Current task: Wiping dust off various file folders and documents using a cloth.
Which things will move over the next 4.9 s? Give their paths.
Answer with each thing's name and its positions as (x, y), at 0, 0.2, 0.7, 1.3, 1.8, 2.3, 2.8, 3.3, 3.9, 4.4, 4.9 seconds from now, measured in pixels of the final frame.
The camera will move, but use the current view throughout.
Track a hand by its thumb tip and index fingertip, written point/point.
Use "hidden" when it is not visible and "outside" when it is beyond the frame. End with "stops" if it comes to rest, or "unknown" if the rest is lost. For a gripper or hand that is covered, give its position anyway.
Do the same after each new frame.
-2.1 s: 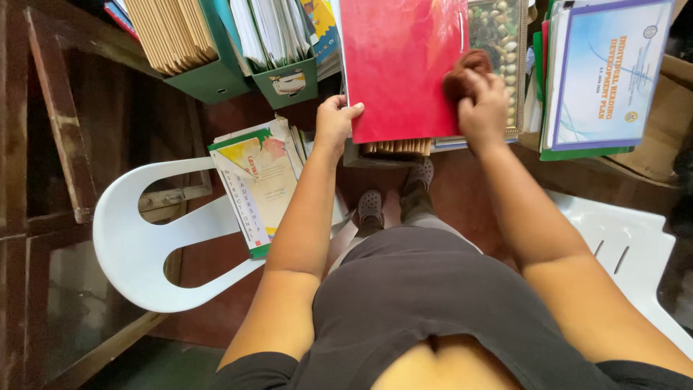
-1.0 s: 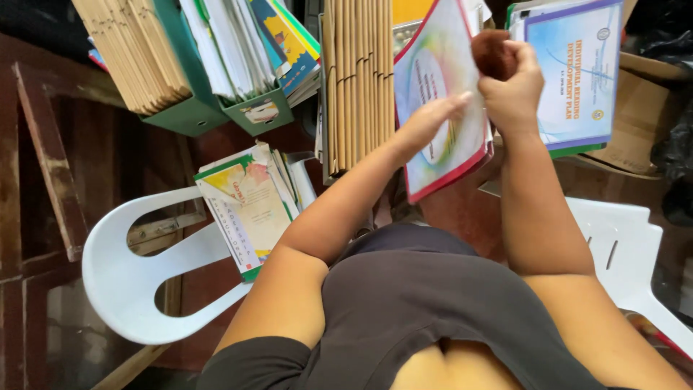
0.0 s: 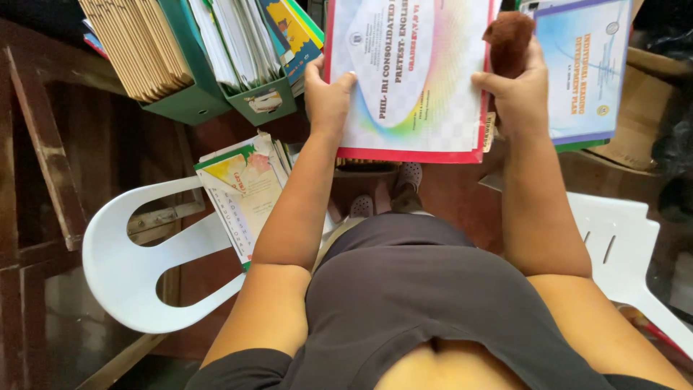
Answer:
red folder with printed cover: (409, 63) (388, 76) (367, 116) (354, 186) (322, 252) (249, 239) (246, 205) (246, 192) (246, 206) stops
brown cloth: (509, 43) (478, 64) (456, 110) (439, 182) (393, 258) (291, 255) (275, 215) (261, 204) (250, 244) (288, 287) (395, 269)
left hand: (350, 75)/(327, 59) (332, 89)/(309, 72) (307, 125)/(289, 105) (301, 216)/(270, 195) (270, 306)/(239, 285) (217, 307)/(195, 285) (219, 257)/(197, 239) (228, 233)/(207, 224) (226, 266)/(199, 253) (265, 318)/(231, 298) (363, 297)/(330, 267)
right hand: (473, 78)/(506, 28) (448, 93)/(482, 46) (430, 135)/(449, 101) (419, 206)/(434, 174) (381, 287)/(392, 242) (295, 275)/(287, 240) (275, 233)/(272, 204) (267, 214)/(258, 200) (258, 254)/(232, 251) (294, 303)/(269, 299) (399, 288)/(379, 275)

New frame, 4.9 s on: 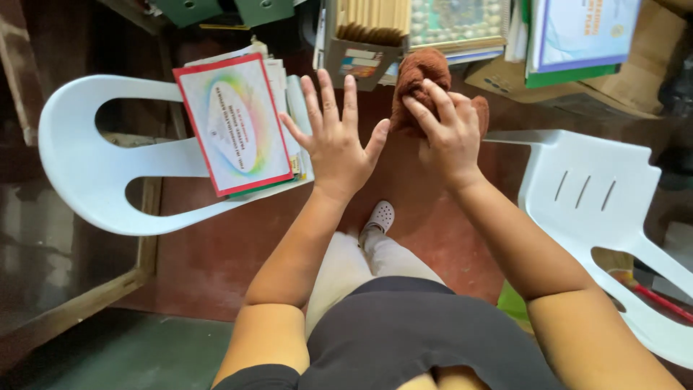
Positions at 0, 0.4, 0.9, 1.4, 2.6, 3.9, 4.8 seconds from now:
purple folder with light blue cover: (587, 24) (587, 24) (587, 24) (587, 24) (559, 12) outside outside
brown cloth: (428, 89) (504, 38) outside outside outside outside outside
left hand: (388, 120)/(350, 77) (453, 71)/(426, 29) outside outside outside outside outside
right hand: (428, 120)/(408, 97) (507, 83)/(498, 38) outside outside outside outside outside

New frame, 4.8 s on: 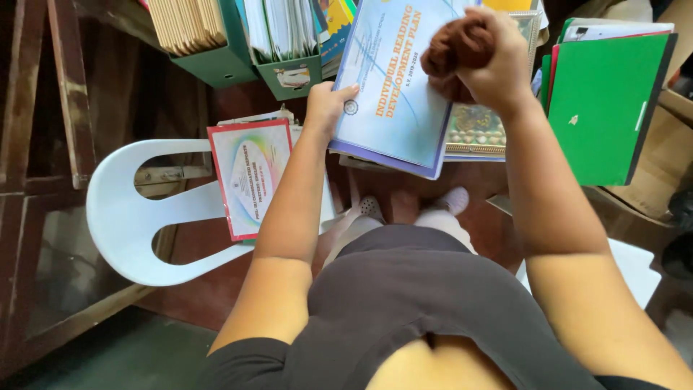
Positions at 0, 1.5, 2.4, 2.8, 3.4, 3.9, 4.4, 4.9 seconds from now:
purple folder with light blue cover: (398, 76) (418, 58) (410, 46) (412, 41) (412, 49) stops
brown cloth: (457, 52) (472, 66) outside (439, 29) (411, 14) outside outside outside
left hand: (358, 89)/(354, 91) (408, 114)/(391, 67) (397, 110)/(395, 57) (398, 108)/(391, 70) (396, 111)/(391, 73) (404, 109)/(400, 60) stops
right hand: (463, 62)/(466, 14) (475, 54)/(503, 27) outside (422, 69)/(420, 31) (406, 56)/(389, 15) outside outside outside

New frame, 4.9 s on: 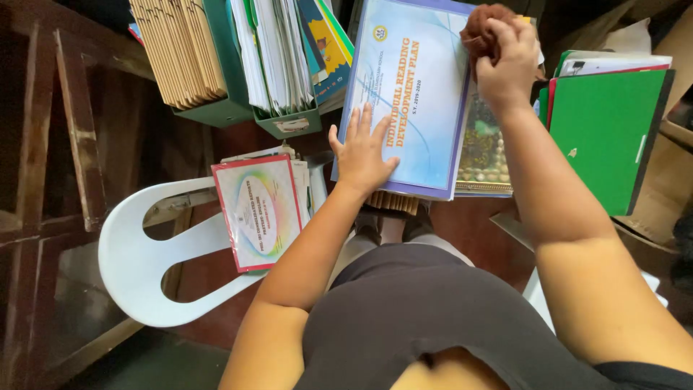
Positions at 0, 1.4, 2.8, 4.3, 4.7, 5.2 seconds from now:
purple folder with light blue cover: (407, 95) (402, 120) (393, 120) (396, 103) (401, 92) (399, 103)
brown cloth: (489, 38) (365, 179) (467, 148) (458, 116) (366, 155) (463, 122)
left hand: (396, 161)/(389, 118) (349, 176)/(337, 159) (339, 152)/(344, 153) (350, 157)/(344, 157) stops
right hand: (487, 56)/(491, 22) (366, 208)/(348, 186) (476, 158)/(467, 143) (457, 132)/(450, 114) (369, 181)/(357, 162) (448, 119)/(467, 114)

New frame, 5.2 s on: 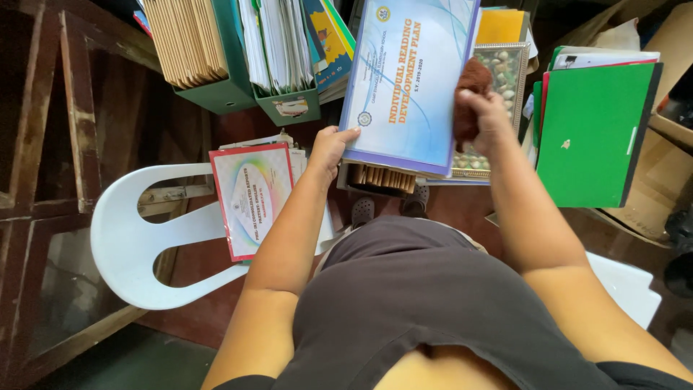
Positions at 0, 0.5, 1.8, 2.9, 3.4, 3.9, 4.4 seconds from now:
purple folder with light blue cover: (409, 76) (404, 79) (391, 92) (456, 62) (472, 93) (426, 90) (398, 89)
brown cloth: (471, 95) (460, 106) (424, 62) (445, 112) (495, 139) (521, 96) (545, 54)
left hand: (363, 130)/(353, 130) (359, 118)/(345, 97) (340, 109)/(354, 76) (359, 127)/(387, 90) (447, 198)/(439, 146) (361, 108)/(363, 102) (358, 120)/(353, 114)
right hand: (457, 91)/(475, 89) (451, 114)/(451, 109) (444, 37)/(436, 38) (483, 71)/(448, 75) (484, 104)/(489, 96) (486, 99)/(458, 68) (529, 52)/(547, 45)

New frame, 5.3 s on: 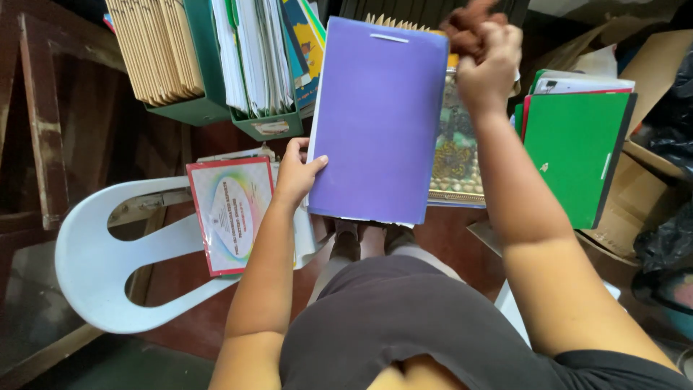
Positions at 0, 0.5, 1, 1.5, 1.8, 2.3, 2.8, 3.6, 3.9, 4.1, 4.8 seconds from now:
purple folder with light blue cover: (377, 121) (377, 127) (372, 129) (378, 127) (371, 138) (366, 131) (371, 129) stops
brown cloth: (472, 30) (357, 42) (397, 62) (342, 189) (452, 179) (350, 162) (348, 155) (365, 150) (341, 195) (404, 179) (366, 170)
left hand: (323, 156)/(313, 144) (325, 158)/(319, 150) (326, 164)/(321, 156) (319, 147)/(321, 152) (311, 149)/(316, 160) (314, 153)/(312, 154) (317, 153)/(317, 154) (317, 149)/(317, 153) (312, 146)/(315, 150) (316, 147)/(317, 152) (328, 160)/(319, 150)
right hand: (471, 58)/(478, 31) (348, 89)/(330, 62) (388, 108)/(373, 79) (338, 233)/(335, 218) (460, 196)/(446, 190) (364, 198)/(341, 182) (351, 192)/(334, 180) (370, 188)/(355, 172) (359, 231)/(337, 223) (421, 207)/(403, 200) (379, 203)/(358, 191)

